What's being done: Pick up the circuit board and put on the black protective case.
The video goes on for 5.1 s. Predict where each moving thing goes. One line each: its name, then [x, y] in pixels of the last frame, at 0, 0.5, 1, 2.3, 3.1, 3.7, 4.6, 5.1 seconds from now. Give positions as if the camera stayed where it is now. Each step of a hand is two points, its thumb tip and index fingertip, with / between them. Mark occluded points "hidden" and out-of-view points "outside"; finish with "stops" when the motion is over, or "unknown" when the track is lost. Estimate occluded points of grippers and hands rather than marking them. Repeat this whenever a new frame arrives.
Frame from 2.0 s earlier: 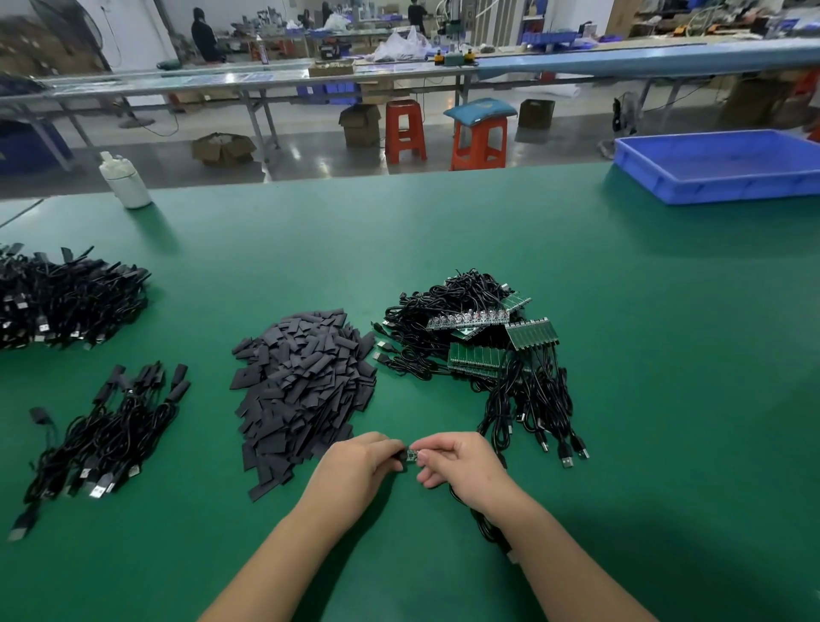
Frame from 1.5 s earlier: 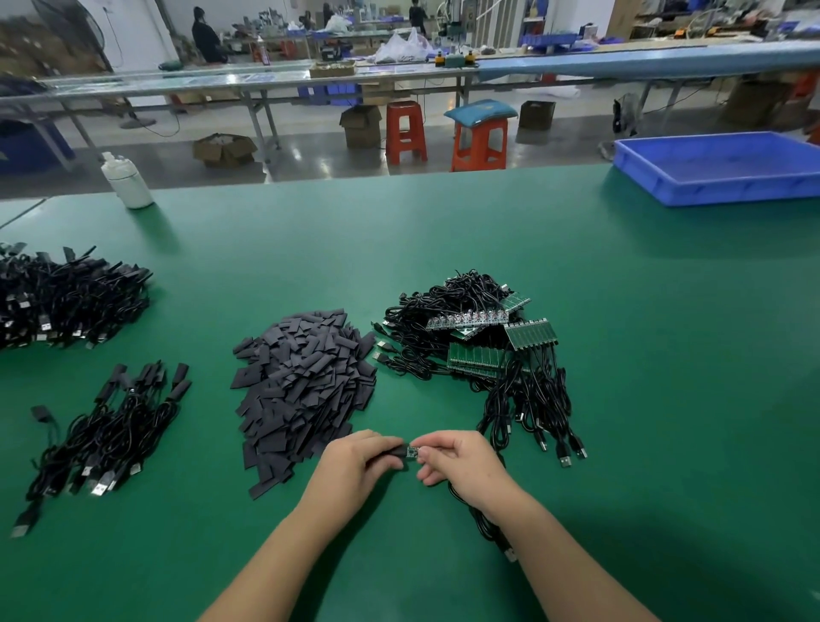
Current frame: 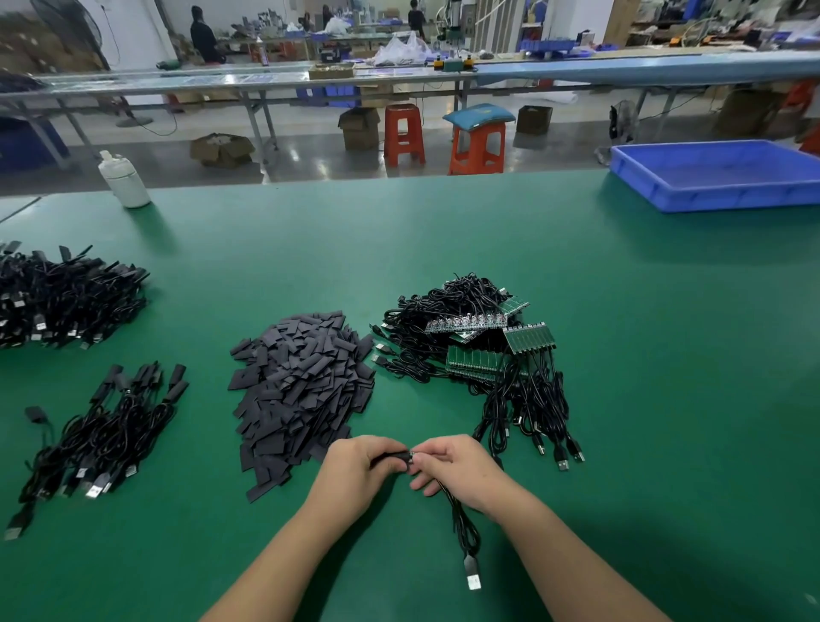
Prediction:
circuit board with black USB cable: [461, 519] [452, 521] [435, 517] [439, 523] [402, 453] [161, 416] [146, 443] [146, 443]
black protective case: [398, 457] [404, 455] [404, 455] [401, 441] [407, 385] [187, 383] [175, 388] [175, 388]
green circuit board panel with cables: [528, 339] [528, 339] [528, 339] [528, 339] [528, 339] [514, 334] [483, 356] [496, 358]
circuit board with black USB cable: hidden hidden hidden hidden hidden hidden [463, 432] [443, 422]
left hand: [403, 464]/[409, 454] [408, 457]/[416, 450] [405, 455]/[411, 445] [400, 443]/[394, 416] [407, 471]/[415, 471] [170, 423]/[153, 430] [466, 366]/[445, 385] [429, 341]/[419, 364]
right hand: [416, 459]/[405, 463] [415, 457]/[401, 461] [417, 457]/[407, 469] [412, 455]/[405, 461] [404, 400]/[401, 398] [519, 345]/[518, 304] [470, 352]/[473, 359] [484, 345]/[487, 348]

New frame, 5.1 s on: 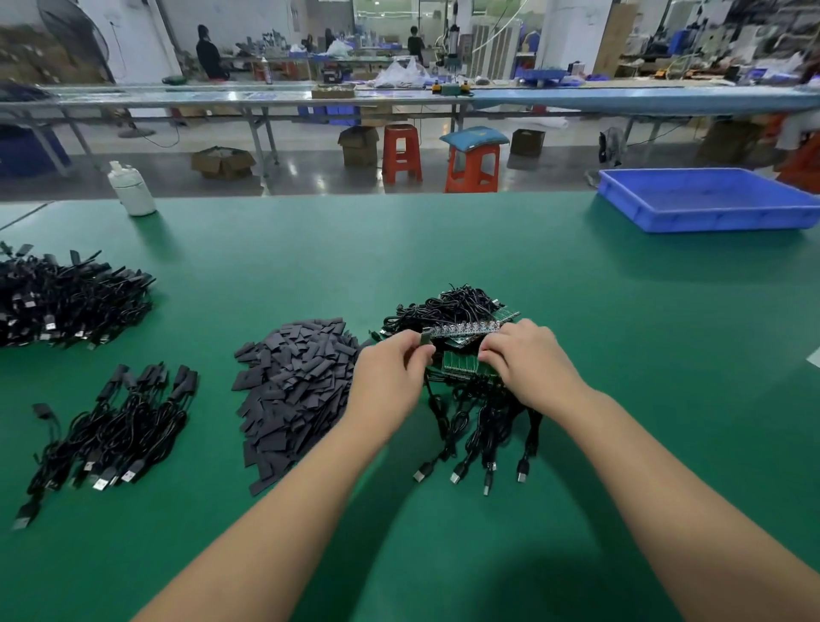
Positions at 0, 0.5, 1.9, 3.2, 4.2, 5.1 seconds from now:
green circuit board panel with cables: [489, 360] [507, 355] stops
circuit board with black USB cable: [439, 417] [451, 448] [399, 453] [469, 518] [475, 528] [422, 474]
black protective case: hidden hidden [367, 446] [394, 456] [404, 464] [425, 386]
left hand: [428, 342]/[418, 364] [424, 379]/[418, 381] [364, 450]/[373, 433] [375, 477]/[386, 471] [407, 467]/[413, 460] [427, 463]/[433, 466]
right hand: [478, 348]/[481, 352] [433, 369]/[417, 378] [407, 464]/[404, 456] [408, 460]/[402, 476] [415, 462]/[405, 474] [428, 403]/[424, 400]

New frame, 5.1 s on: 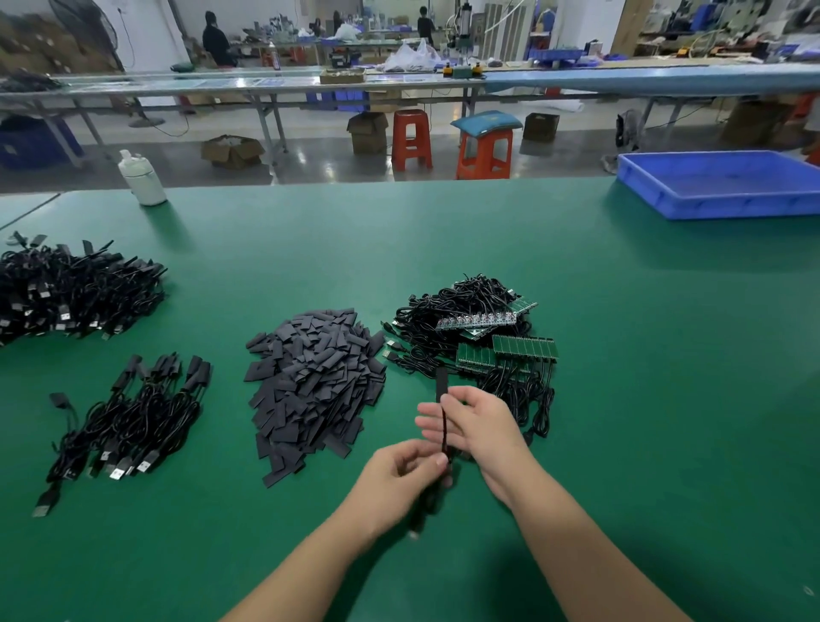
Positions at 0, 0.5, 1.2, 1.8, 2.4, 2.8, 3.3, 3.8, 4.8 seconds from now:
green circuit board panel with cables: [525, 348] [527, 348] [510, 351] [490, 361] [503, 366] [527, 365] stops
circuit board with black USB cable: [439, 472] [261, 453] [171, 429] [184, 430] stops
black protective case: [442, 381] [273, 391] [204, 367] stops
circuit board with black USB cable: hidden hidden hidden [461, 417] [436, 406] [455, 375] [444, 441] [395, 454] [411, 450]
black protective case: hidden hidden hidden hidden hidden hidden hidden [334, 437] [367, 419]
left hand: [442, 458]/[449, 461] [289, 399]/[284, 404] [225, 391]/[218, 371] [472, 364]/[454, 382] [437, 341]/[439, 355] [453, 345]/[456, 333] [407, 413]/[411, 404] [336, 444]/[342, 426] [364, 427]/[365, 419]
right hand: [443, 397]/[439, 394] [495, 372]/[497, 354] [508, 357]/[521, 331] [474, 348]/[470, 342] [487, 341]/[490, 343] [477, 310]/[447, 328] [420, 408]/[420, 437] [403, 451]/[392, 449] [422, 454]/[411, 441]

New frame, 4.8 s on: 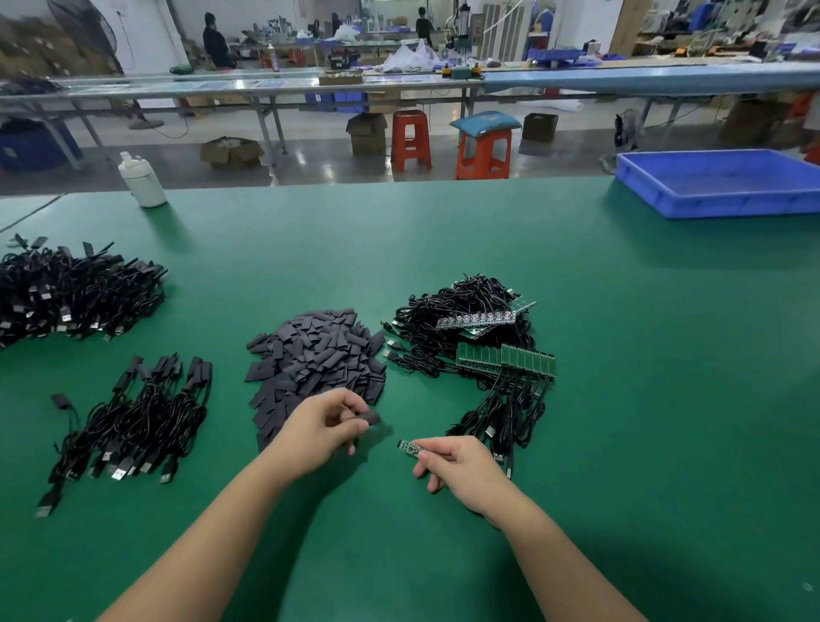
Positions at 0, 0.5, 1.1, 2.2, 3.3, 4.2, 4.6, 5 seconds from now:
green circuit board panel with cables: [528, 362] [528, 362] [528, 362] [528, 362] [528, 362] [528, 362] [528, 362] [500, 356]
circuit board with black USB cable: [411, 449] [410, 457] [410, 459] [420, 463] [432, 471] [423, 463] [415, 433] [229, 422]
black protective case: [368, 418] [384, 453] [387, 457] [408, 461] [424, 468] [414, 455] [436, 372] [240, 385]
left hand: [364, 426]/[365, 418] [380, 453]/[390, 441] [384, 459]/[393, 444] [408, 465]/[416, 451] [421, 471]/[432, 462] [396, 474]/[410, 420] [416, 450]/[420, 452] [241, 406]/[234, 402]
right hand: [423, 452]/[411, 440] [422, 456]/[407, 449] [421, 458]/[407, 452] [422, 461]/[407, 453] [432, 462]/[423, 434] [425, 457]/[411, 467] [424, 388]/[415, 386] [517, 354]/[511, 333]

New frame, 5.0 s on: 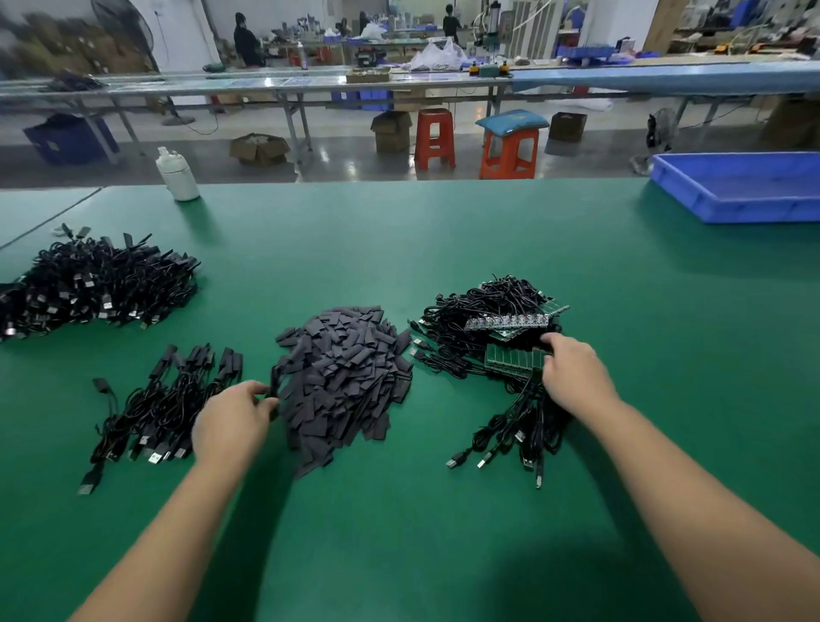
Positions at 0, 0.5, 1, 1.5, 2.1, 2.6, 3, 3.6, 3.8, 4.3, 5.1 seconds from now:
green circuit board panel with cables: [541, 360] [542, 360] [507, 368] [506, 365] [570, 381] stops
circuit board with black USB cable: [263, 413] [236, 396] [235, 416] stops
black protective case: [274, 377] [248, 368] stops
circuit board with black USB cable: hidden hidden hidden [486, 418] [470, 411] [514, 471] [429, 428] [431, 450] [432, 448] [518, 526] [541, 503]
black protective case: hidden hidden hidden hidden hidden hidden hidden hidden hidden [301, 415] [429, 428]
left hand: [272, 398]/[265, 393] [235, 407]/[216, 408] [480, 371]/[468, 341] [483, 364]/[477, 388] [472, 343]/[477, 338] [432, 386]/[427, 401] [331, 390]/[314, 396] [310, 409]/[299, 411] [308, 411]/[300, 415] [303, 415]/[298, 411] [431, 437]/[437, 418]
right hand: [550, 358]/[543, 336] [532, 349]/[535, 349] [497, 353]/[493, 357] [496, 349]/[490, 356] [507, 328]/[487, 344] [444, 402]/[437, 402] [443, 429]/[436, 450] [448, 450]/[436, 450] [449, 449]/[438, 450] [450, 447]/[438, 439] [450, 428]/[444, 421]

